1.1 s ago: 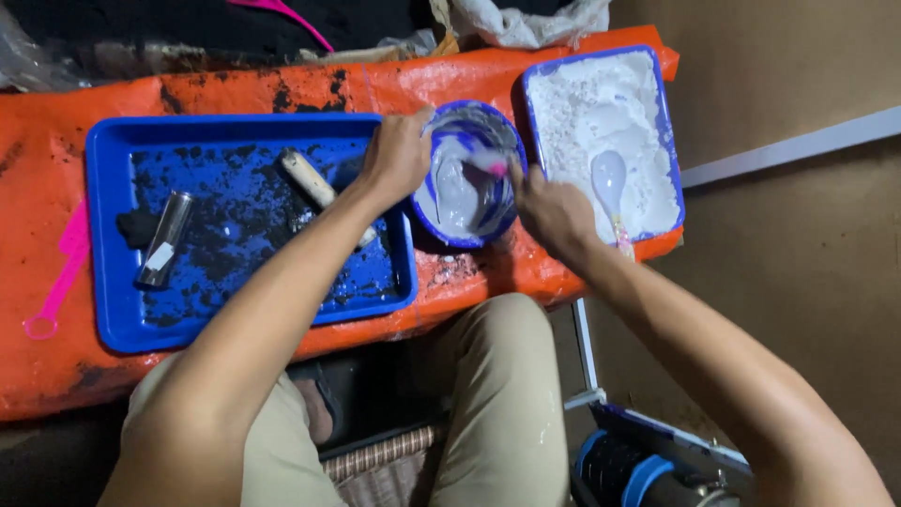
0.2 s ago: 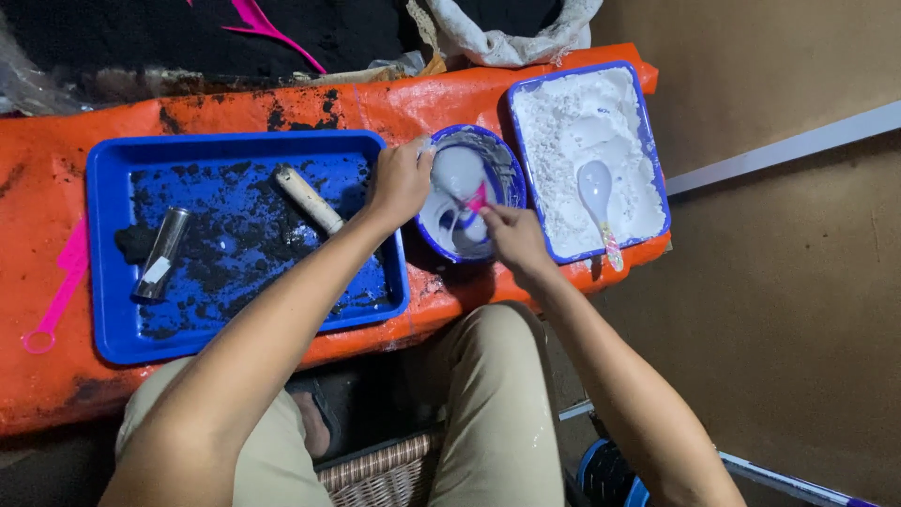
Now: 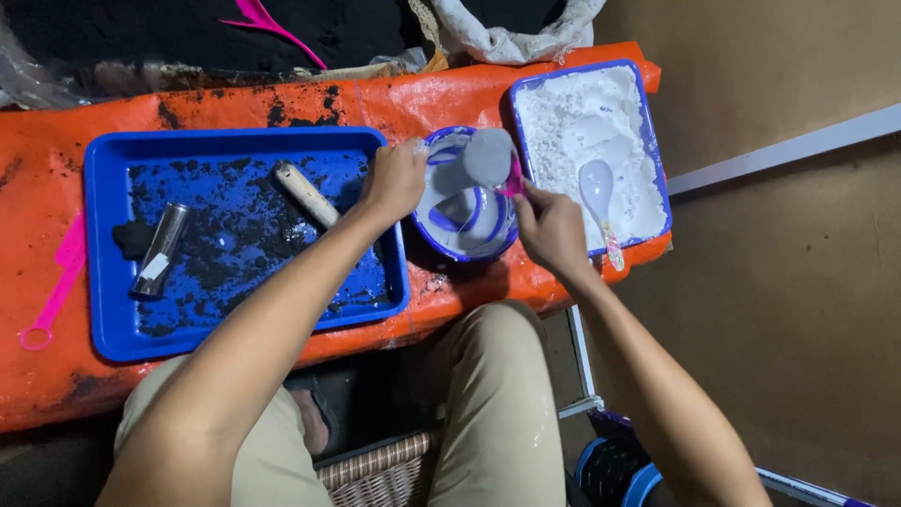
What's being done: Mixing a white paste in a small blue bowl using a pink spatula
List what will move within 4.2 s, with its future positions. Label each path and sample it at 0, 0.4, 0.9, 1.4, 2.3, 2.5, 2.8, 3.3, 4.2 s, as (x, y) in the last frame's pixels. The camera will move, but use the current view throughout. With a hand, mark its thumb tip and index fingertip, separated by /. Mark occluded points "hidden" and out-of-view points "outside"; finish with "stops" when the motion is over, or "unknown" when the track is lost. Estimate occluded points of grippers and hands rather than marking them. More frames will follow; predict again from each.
pink plastic scoop coated in white paste: (503, 169) (515, 148) (485, 175) (471, 210) (484, 200) (457, 206) (489, 193) (501, 204) (505, 182)
left hand: (426, 153)/(425, 149) (417, 156)/(413, 156) (414, 162)/(414, 165) (413, 165)/(410, 161) (411, 172)/(412, 154) (409, 172)/(410, 157) (410, 171)/(410, 157) (405, 167)/(407, 165) (421, 161)/(421, 136)
right hand: (514, 201)/(514, 186) (555, 185)/(544, 160) (512, 207)/(506, 175) (488, 239)/(471, 229) (506, 232)/(496, 228) (463, 241)/(454, 232) (506, 222)/(500, 217) (531, 227)/(514, 226) (533, 210)/(532, 171)

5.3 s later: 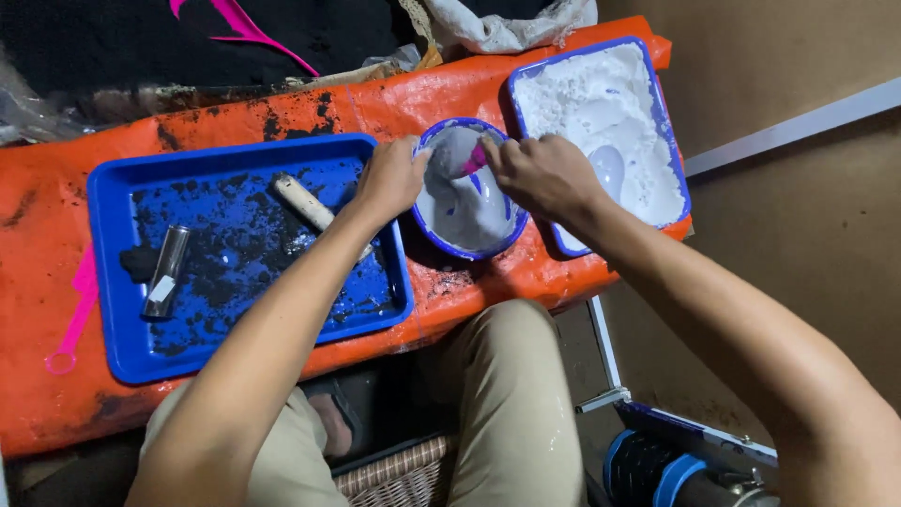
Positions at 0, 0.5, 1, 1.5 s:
pink plastic scoop coated in white paste: (469, 159) (508, 191) (504, 194) (461, 218)
right hand: (514, 170)/(508, 162) (549, 206)/(545, 180) (539, 214)/(540, 219) (454, 229)/(467, 258)

